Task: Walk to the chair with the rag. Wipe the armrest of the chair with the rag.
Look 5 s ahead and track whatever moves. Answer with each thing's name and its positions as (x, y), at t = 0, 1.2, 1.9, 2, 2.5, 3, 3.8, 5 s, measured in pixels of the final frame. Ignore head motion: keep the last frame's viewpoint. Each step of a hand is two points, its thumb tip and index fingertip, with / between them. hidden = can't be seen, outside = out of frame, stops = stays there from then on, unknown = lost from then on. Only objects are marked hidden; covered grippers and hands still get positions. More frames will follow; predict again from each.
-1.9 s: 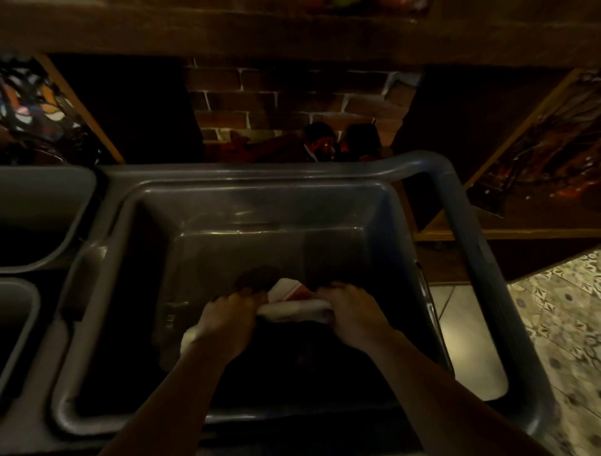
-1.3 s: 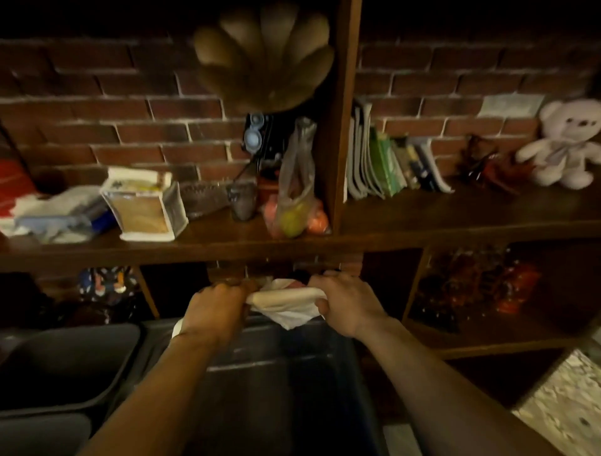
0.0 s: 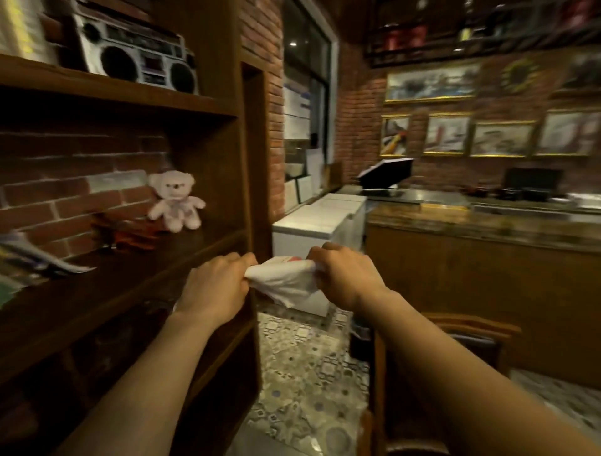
white rag with red stripe: (284, 279) outside outside outside outside outside outside (358, 434)
left hand: (247, 277)/(255, 267) outside outside outside outside outside outside outside
right hand: (313, 273)/(306, 259) outside outside outside outside outside outside (367, 442)/(355, 423)

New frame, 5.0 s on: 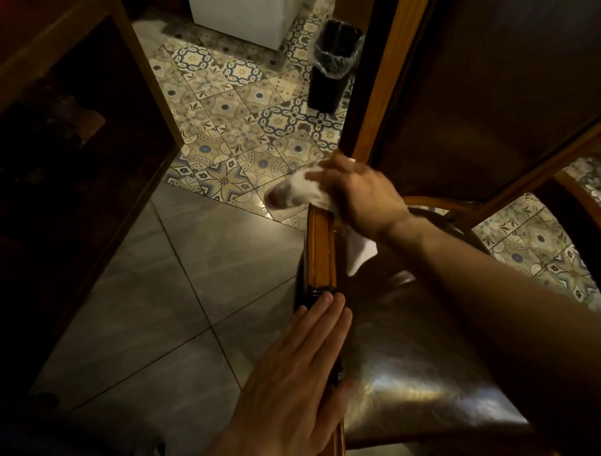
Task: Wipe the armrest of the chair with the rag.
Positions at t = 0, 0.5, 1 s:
white rag with red stripe: (313, 191) (304, 220) (305, 289)
left hand: (355, 377)/(349, 308) (353, 376)/(348, 310) (353, 388)/(343, 326)
right hand: (328, 203)/(308, 172) (316, 234)/(304, 211) (328, 295)/(311, 274)

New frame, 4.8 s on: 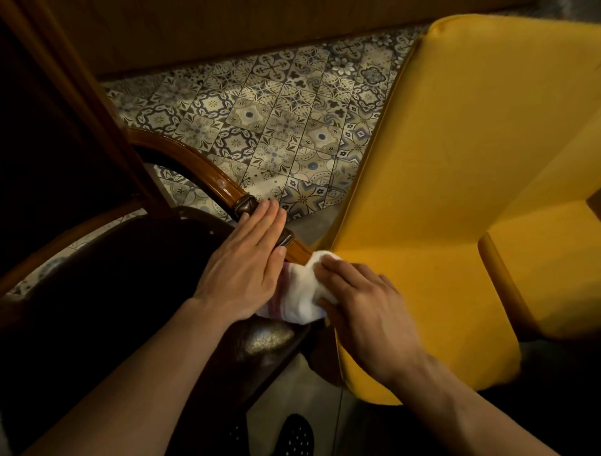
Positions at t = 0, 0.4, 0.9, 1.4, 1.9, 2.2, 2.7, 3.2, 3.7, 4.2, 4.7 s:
white rag with red stripe: (300, 290) (289, 262) (318, 227) (205, 185) (157, 147) (162, 153) (203, 182) (244, 219) (291, 201) hidden hidden
left hand: (281, 244)/(281, 208) (279, 239)/(282, 207) (279, 238)/(279, 206) (283, 240)/(279, 208) (282, 241)/(279, 208) (281, 242)/(278, 207) (290, 245)/(282, 208) (256, 275)/(235, 206) (224, 213)/(244, 159) unknown
right hand: (322, 312)/(318, 270) (289, 269)/(288, 236) (352, 207)/(348, 191) (230, 184)/(209, 171) (175, 149)/(157, 137) (183, 157)/(167, 148) (225, 189)/(207, 177) (259, 230)/(244, 212) (364, 201)/(345, 167) unknown

